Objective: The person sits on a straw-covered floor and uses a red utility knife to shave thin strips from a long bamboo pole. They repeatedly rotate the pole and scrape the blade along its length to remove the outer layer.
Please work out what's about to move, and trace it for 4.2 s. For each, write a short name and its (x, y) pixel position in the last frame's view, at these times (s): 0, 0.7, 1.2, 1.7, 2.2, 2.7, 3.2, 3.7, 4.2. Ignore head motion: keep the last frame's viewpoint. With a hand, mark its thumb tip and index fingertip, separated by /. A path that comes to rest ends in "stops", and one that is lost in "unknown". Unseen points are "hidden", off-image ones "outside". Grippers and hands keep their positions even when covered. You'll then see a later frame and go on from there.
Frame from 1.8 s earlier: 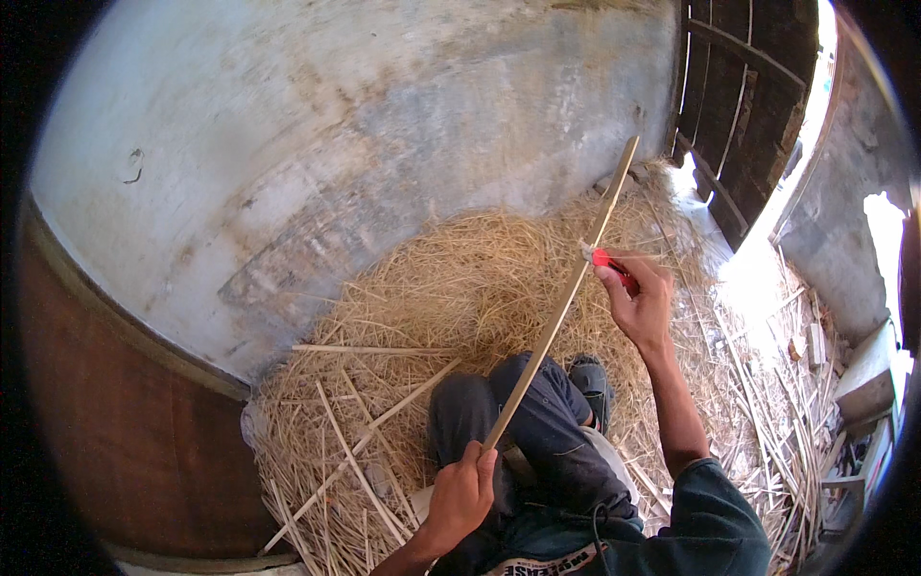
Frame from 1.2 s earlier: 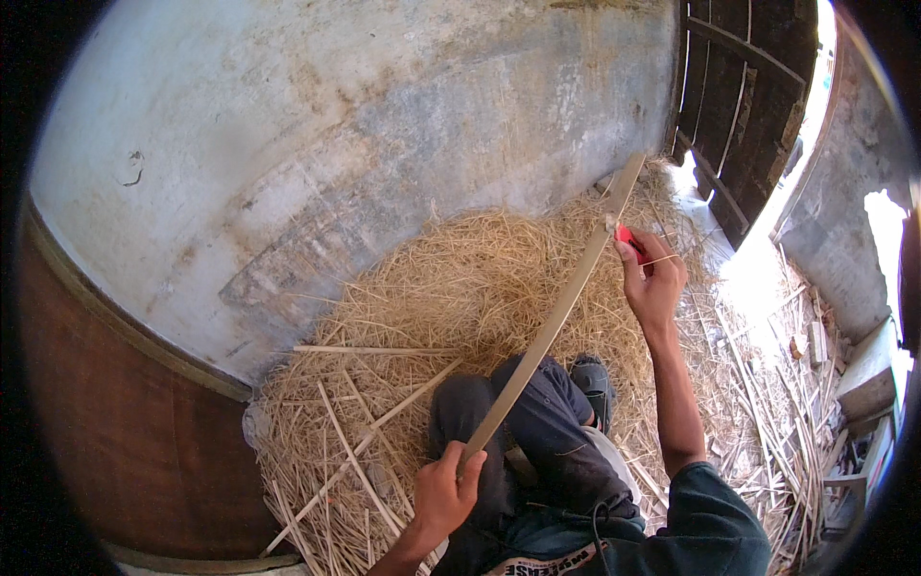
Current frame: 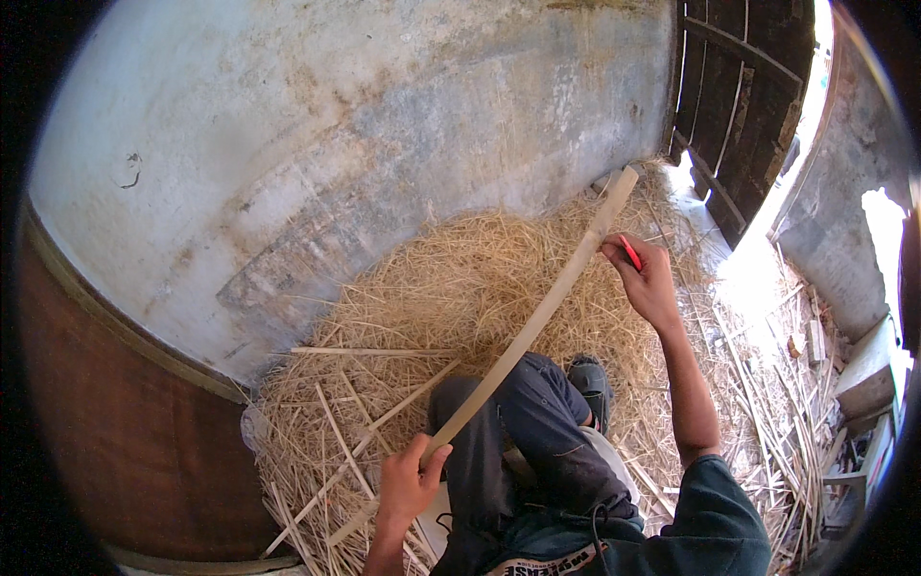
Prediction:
long flat bamboo strip: (507, 363) (474, 343) (540, 344) (526, 345) (525, 340) (519, 362) (507, 365) (483, 364) (501, 342)
red utility knife: (632, 253) (641, 247) (611, 293) (596, 296) (541, 374) (583, 299) (572, 263) (567, 271) (555, 303)
left hand: (448, 447)/(431, 453) (421, 436)/(439, 464) (467, 433)/(484, 455) (477, 425)/(481, 428) (485, 420)/(494, 423) (479, 446)/(477, 446) (466, 463)/(466, 463) (442, 451)/(435, 446) (498, 370)/(496, 350)
right hand: (607, 248)/(606, 243) (624, 242)/(625, 223) (569, 297)/(557, 279) (584, 304)/(576, 285) (533, 386)/(538, 360) (574, 309)/(576, 290) (566, 270)/(569, 254) (550, 276)/(553, 262) (534, 314)/(536, 295)

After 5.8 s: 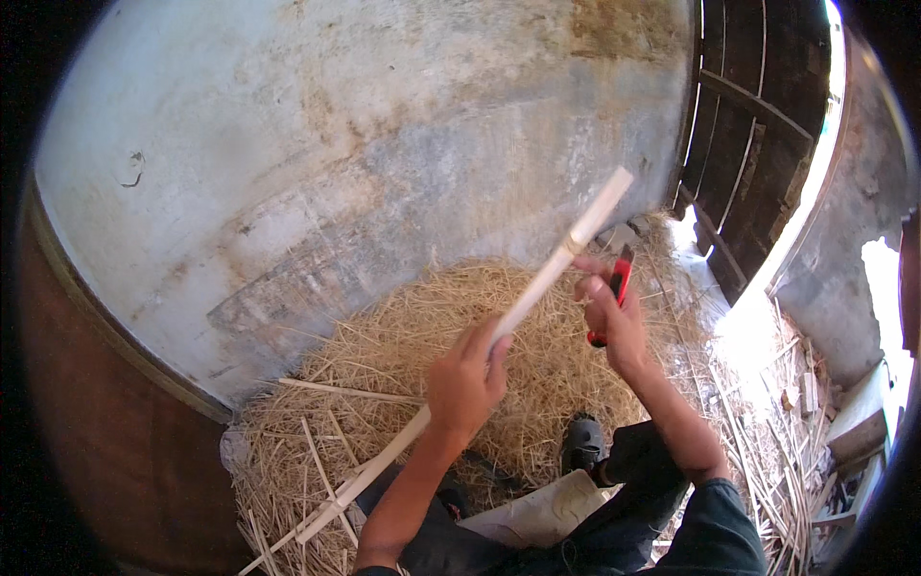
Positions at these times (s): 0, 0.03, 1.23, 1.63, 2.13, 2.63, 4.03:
long flat bamboo strip: (458, 382) (463, 382) (469, 383) (470, 363) (471, 359) (468, 356) (465, 347)
red utility knife: (614, 291) (607, 300) (580, 313) (586, 316) stops
left hand: (506, 342)/(499, 320) (509, 346)/(502, 324) (509, 357)/(502, 339) (500, 350)/(496, 335) (498, 348)/(494, 335) (494, 344)/(491, 330) (488, 343)/(485, 328)
right hand: (588, 282)/(576, 274) (579, 290)/(570, 281) (556, 324)/(559, 304) (560, 321)/(557, 315) stops

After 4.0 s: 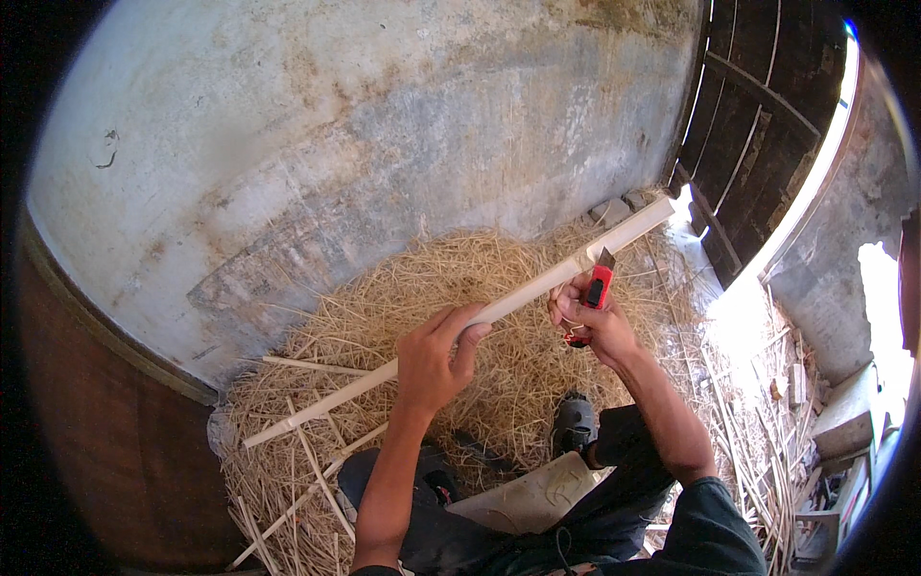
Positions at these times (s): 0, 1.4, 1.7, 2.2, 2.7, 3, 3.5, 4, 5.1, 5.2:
long flat bamboo strip: (458, 330) (461, 350) (456, 356) (446, 356) (459, 366) (474, 374) (478, 379) (473, 375) (455, 386) (449, 385)
red utility knife: (594, 295) (590, 297) (583, 305) (611, 266) (546, 307) (555, 297) (570, 296) (601, 303) (570, 314) (573, 316)
left hand: (483, 326)/(479, 308) (494, 337)/(488, 317) (496, 342)/(490, 320) (475, 329)/(472, 320) (484, 334)/(485, 327) (498, 346)/(494, 339) (504, 349)/(500, 343) (504, 351)/(493, 347) (500, 360)/(491, 356) (496, 360)/(489, 358)
right hand: (558, 300)/(554, 296) (561, 301)/(558, 302) (573, 312)/(566, 300) (594, 278)/(596, 261) (537, 316)/(541, 297) (547, 298)/(552, 284) (557, 305)/(557, 293) (573, 318)/(577, 317) (564, 322)/(551, 312) (564, 325)/(550, 319)

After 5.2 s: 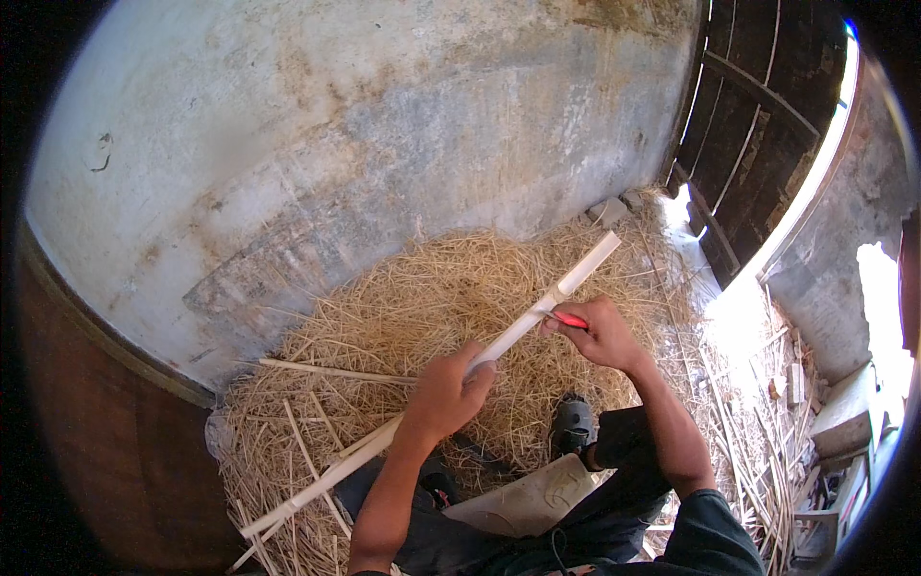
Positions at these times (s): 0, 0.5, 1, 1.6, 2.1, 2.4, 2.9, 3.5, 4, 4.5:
long flat bamboo strip: (446, 390) (432, 386) (439, 392) (433, 392) (434, 391) (432, 391) (437, 386) (430, 383) (426, 371) (449, 367)
red utility knife: (571, 320) (582, 332) (601, 336) (571, 327) (565, 321) (565, 326) (573, 302) (565, 309) (576, 304) (567, 317)
left hand: (494, 365)/(487, 363) (479, 372)/(472, 372) (489, 380)/(479, 380) (488, 369)/(481, 366) (484, 366)/(479, 363) (480, 369)/(475, 366) (481, 365)/(474, 362) (475, 360)/(470, 354) (466, 361)/(463, 351) (479, 361)/(468, 356)
right hand: (563, 329)/(548, 323) (559, 347)/(552, 346) (577, 356)/(575, 365) (549, 341)/(560, 336) (549, 329)/(547, 326) (547, 334)/(545, 330) (539, 314)/(537, 326) (542, 314)/(539, 317) (547, 314)/(542, 326) (546, 306)/(537, 323)

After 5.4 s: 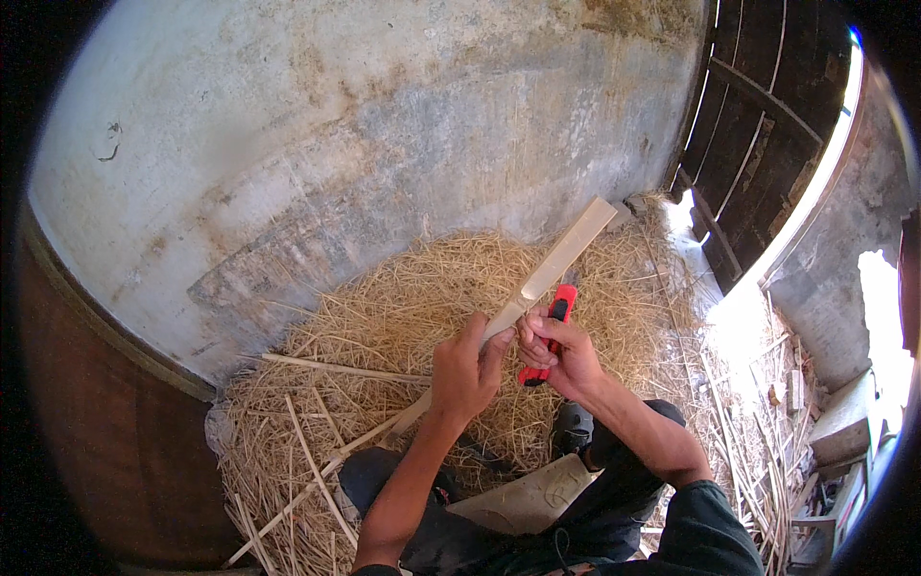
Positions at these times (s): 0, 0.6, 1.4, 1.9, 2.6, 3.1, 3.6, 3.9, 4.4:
long flat bamboo strip: (460, 360) (389, 344) (452, 370) (457, 376) (420, 366) (435, 382) (483, 433) (486, 458) (491, 472)
red utility knife: (553, 328) (641, 289) (566, 309) (573, 309) (576, 298) (610, 302) (630, 323) (629, 370) (581, 427)
left hand: (507, 331)/(489, 335) (426, 306)/(419, 302) (500, 338)/(486, 329) (507, 343)/(503, 342) (469, 325)/(456, 316) (497, 351)/(476, 335) (496, 443)/(469, 419) (493, 470)/(476, 466) (503, 480)/(482, 471)
right hand: (533, 317)/(533, 340) (607, 284)/(591, 303) (525, 320)/(526, 315) (531, 319)/(529, 320) (541, 312)/(541, 314) (572, 292)/(553, 269) (607, 298)/(581, 300) (621, 381)/(609, 349) (569, 438)/(581, 412)

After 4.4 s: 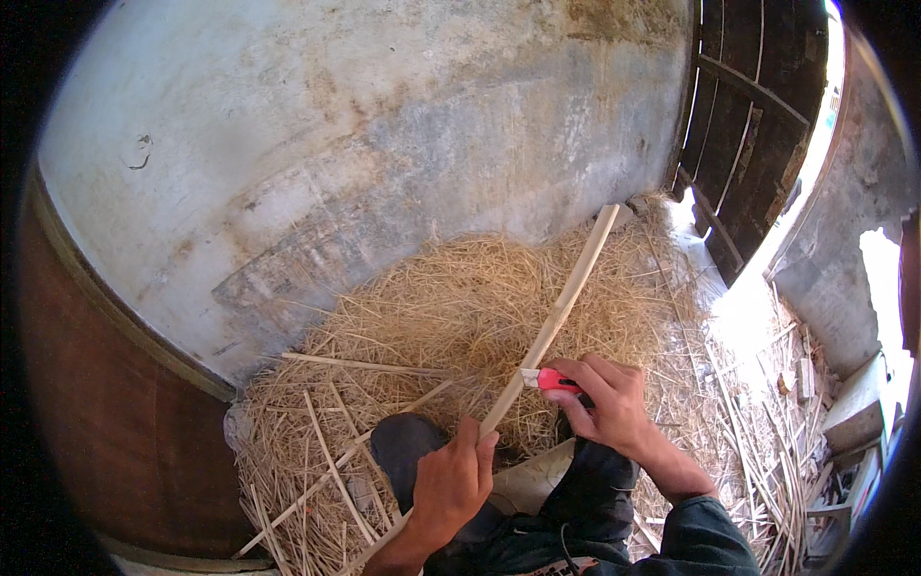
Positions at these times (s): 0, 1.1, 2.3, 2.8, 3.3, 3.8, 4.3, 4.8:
long flat bamboo strip: (484, 429) (471, 436) (489, 440) (460, 432) (453, 416) (459, 420) (468, 428) (473, 426)
red utility knife: (561, 382) (564, 368) (558, 372) (569, 363) (566, 354) (566, 348) (586, 342) (582, 339)
left hand: (493, 434)/(476, 430) (480, 442)/(473, 455) (468, 443)/(468, 475) (473, 437)/(455, 449) (450, 429)/(434, 445) (467, 426)/(453, 433) (475, 438)/(462, 446) (474, 434)/(471, 455)
right hand: (551, 392)/(560, 367) (547, 375)/(560, 349) (544, 379)/(558, 353) (543, 372)/(551, 346) (556, 370)/(561, 345) (551, 356)/(558, 329) (550, 345)/(546, 347) (550, 340)/(541, 351)

